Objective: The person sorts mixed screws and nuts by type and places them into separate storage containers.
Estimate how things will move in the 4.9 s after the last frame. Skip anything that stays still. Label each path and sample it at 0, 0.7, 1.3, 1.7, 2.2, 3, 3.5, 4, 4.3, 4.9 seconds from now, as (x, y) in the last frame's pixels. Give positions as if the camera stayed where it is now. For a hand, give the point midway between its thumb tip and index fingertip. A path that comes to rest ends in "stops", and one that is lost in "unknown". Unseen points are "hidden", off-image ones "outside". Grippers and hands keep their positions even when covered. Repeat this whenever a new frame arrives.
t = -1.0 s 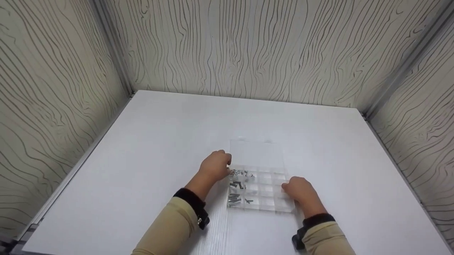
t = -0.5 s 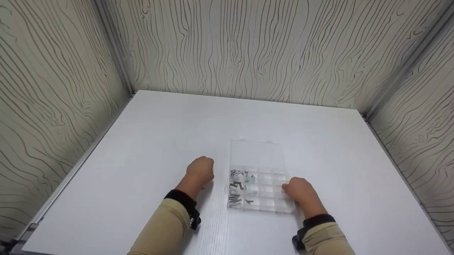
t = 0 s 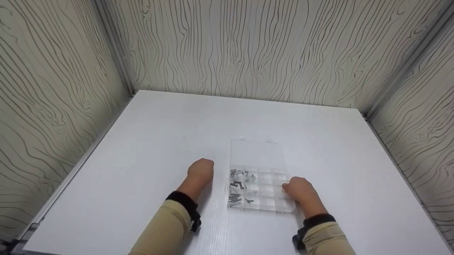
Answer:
left hand: (214, 177) (246, 183) (251, 187) (223, 183) (211, 185) (231, 183) (252, 190) (233, 183) (212, 183) (205, 187)

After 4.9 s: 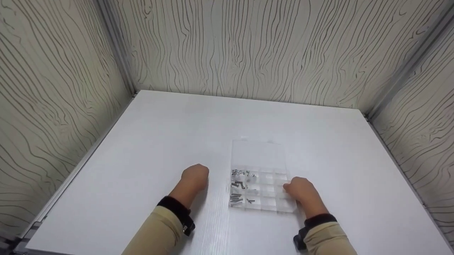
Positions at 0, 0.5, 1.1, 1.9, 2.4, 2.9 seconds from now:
left hand: (206, 187) (222, 180) (255, 188) (218, 186) (211, 193) (215, 187)

